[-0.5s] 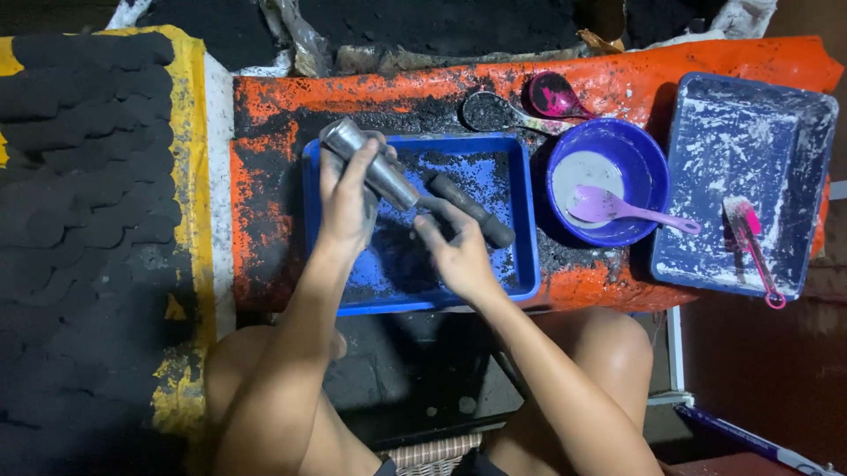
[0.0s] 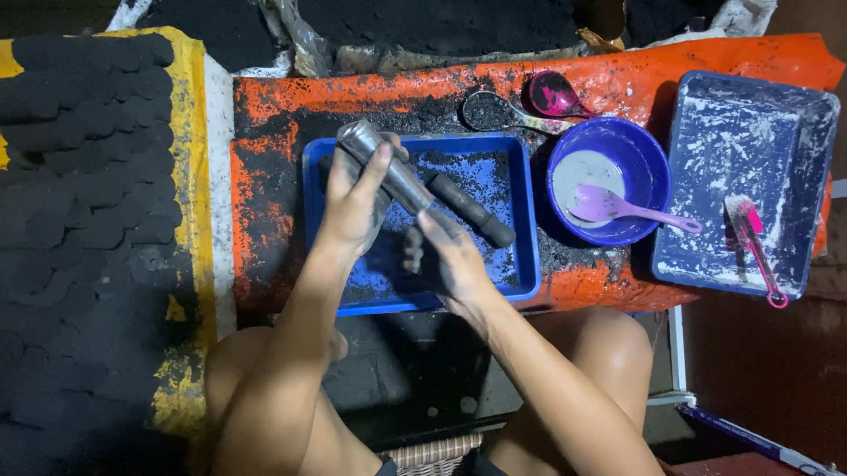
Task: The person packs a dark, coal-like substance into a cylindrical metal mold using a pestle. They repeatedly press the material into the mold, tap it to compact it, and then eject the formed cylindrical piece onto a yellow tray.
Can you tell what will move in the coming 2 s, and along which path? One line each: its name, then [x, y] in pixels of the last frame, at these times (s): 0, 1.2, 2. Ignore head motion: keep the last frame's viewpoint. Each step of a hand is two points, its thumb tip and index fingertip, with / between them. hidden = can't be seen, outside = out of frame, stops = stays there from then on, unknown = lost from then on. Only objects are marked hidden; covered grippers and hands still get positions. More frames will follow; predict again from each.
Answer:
cylindrical metal mold: [384, 167] [393, 228] [397, 224]
left hand: [394, 146]/[386, 133] [386, 231]/[393, 232] [386, 226]/[404, 218]
right hand: [418, 213]/[417, 220] [402, 269]/[385, 244] [399, 269]/[397, 236]

